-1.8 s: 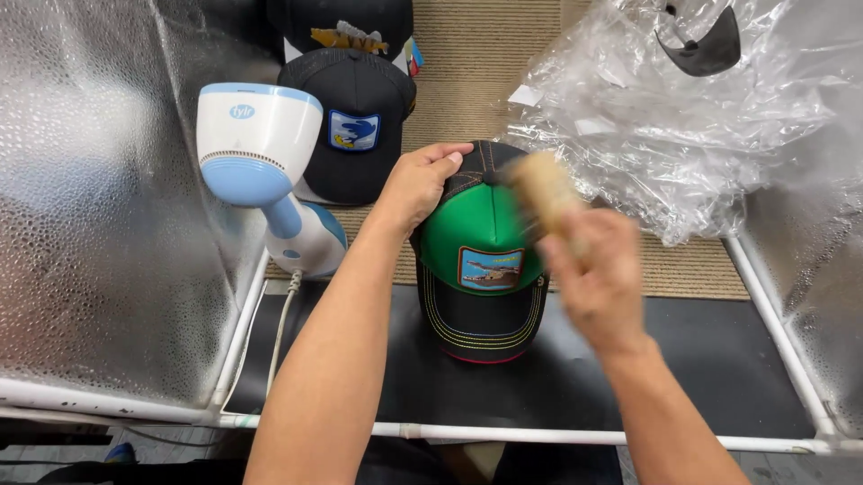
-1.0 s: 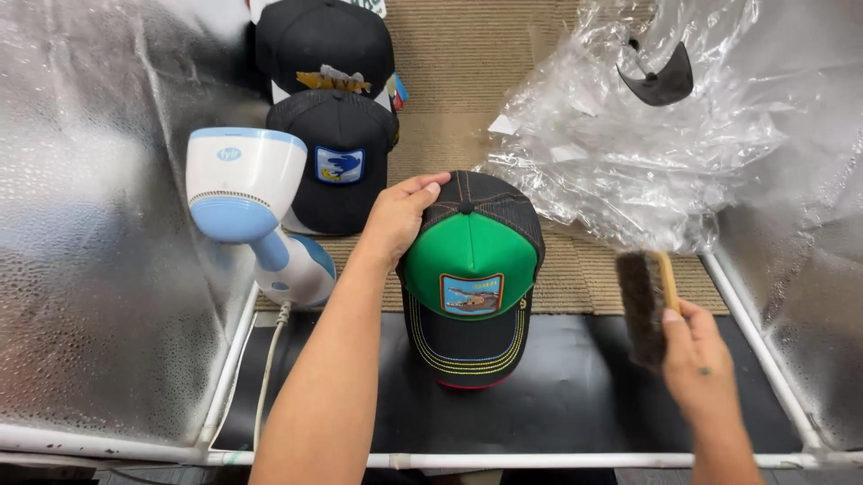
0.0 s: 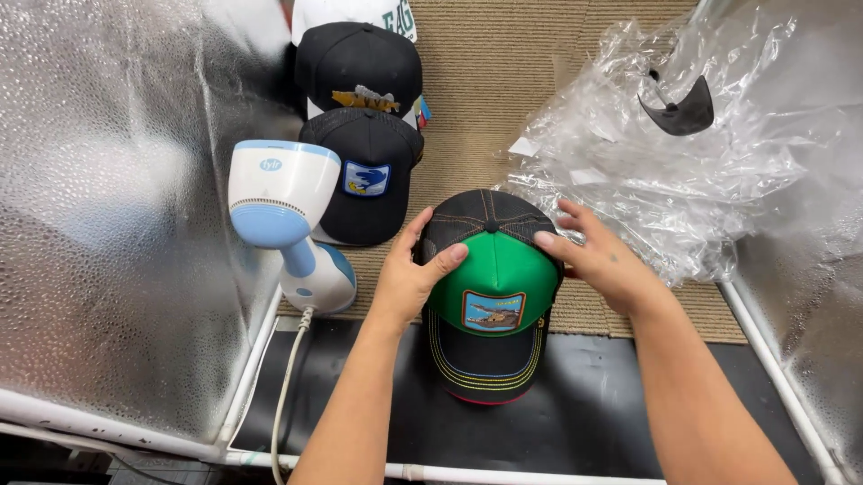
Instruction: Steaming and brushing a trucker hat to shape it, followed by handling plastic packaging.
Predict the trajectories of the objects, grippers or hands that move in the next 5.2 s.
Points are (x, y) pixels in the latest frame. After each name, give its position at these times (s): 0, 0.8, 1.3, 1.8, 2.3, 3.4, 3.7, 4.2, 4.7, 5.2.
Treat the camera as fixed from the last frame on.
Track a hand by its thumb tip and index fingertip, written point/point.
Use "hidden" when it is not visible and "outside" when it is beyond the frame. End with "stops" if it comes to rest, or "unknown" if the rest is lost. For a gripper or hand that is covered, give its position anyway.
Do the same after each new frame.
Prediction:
green and black trucker hat: (488, 290) (491, 287) (492, 286) (497, 288) (497, 291) (507, 270) (511, 278) (508, 279) (519, 252) (511, 242)
left hand: (470, 249)/(431, 209) (461, 236)/(420, 198) (458, 236)/(426, 198) (489, 245)/(483, 237) (455, 231)/(410, 232) (509, 254)/(499, 208) (507, 256)/(502, 234) (507, 218)/(504, 199) (438, 149)/(424, 141) (416, 186)/(412, 171)
right hand: (536, 235)/(562, 205) (517, 238)/(528, 188) (514, 243)/(526, 194) (511, 243)/(527, 190) (513, 235)/(539, 203) (544, 193)/(534, 190) (548, 197)/(538, 191) (590, 190)/(545, 184) (592, 208)/(594, 175) (594, 212)/(601, 189)

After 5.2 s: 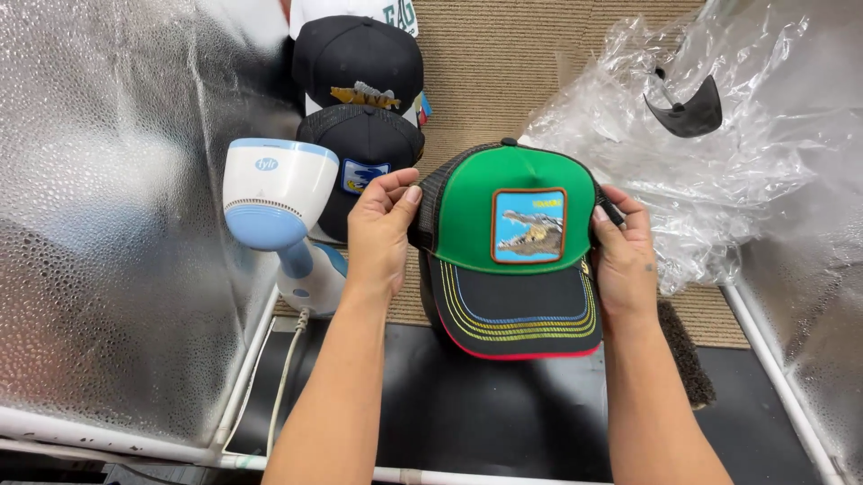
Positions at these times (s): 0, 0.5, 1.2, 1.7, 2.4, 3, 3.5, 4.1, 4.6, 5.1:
green and black trucker hat: (512, 245) (504, 255) (481, 150) (482, 144) stops
black dome-shaped hat form: (434, 303) (491, 346) (470, 220) (472, 215) stops
black plastic hat holder with metal rod: (688, 110) (688, 110) (688, 110) (688, 110) (673, 120) (719, 112) (710, 128) (794, 71) (729, 79) (678, 130)
clear plastic bag: hidden hidden hidden hidden hidden (634, 66) (628, 60) (628, 12) outside (582, 175)
left hand: (416, 187)/(412, 171) (443, 264)/(419, 240) (431, 158)/(415, 150) (424, 151)/(408, 147) (660, 68)/(661, 84) (612, 86)/(605, 97) (625, 88)/(625, 95) (600, 25)/(573, 7) outside (409, 199)/(407, 168)
right hand: (598, 215)/(605, 191) (579, 257)/(573, 239) (522, 153)/(526, 138) (531, 135)/(543, 128) (693, 105)/(709, 92) (762, 100)/(757, 85) (753, 117)/(748, 97) (845, 75)/(851, 55) (778, 72)/(778, 54) (727, 131)/(727, 113)

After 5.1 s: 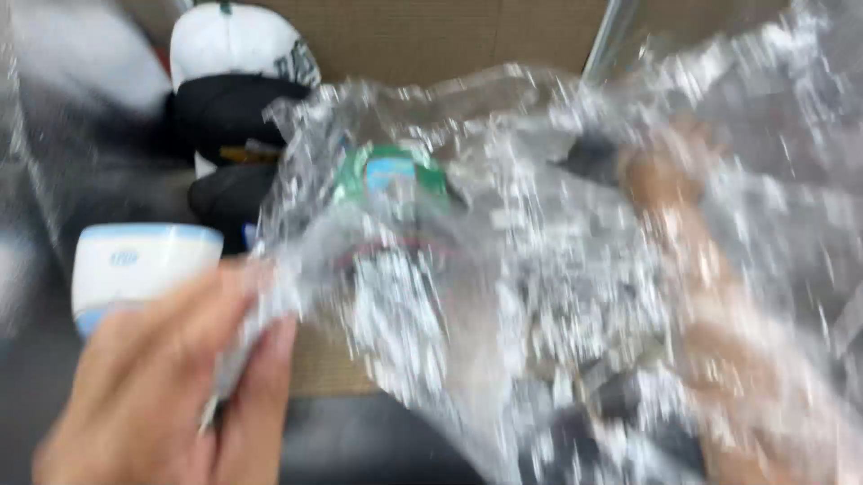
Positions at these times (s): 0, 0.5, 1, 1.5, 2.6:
black plastic hat holder with metal rod: (596, 159) (588, 180) stops
clear plastic bag: (472, 256) (413, 454) (428, 431) (451, 443) outside
left hand: (270, 304)/(260, 270) outside outside (303, 425)/(302, 421) (295, 439)/(260, 392)
right hand: (639, 159)/(638, 141) (590, 424)/(597, 359) (559, 398)/(563, 349) (600, 403)/(609, 353) (605, 405)/(600, 372)

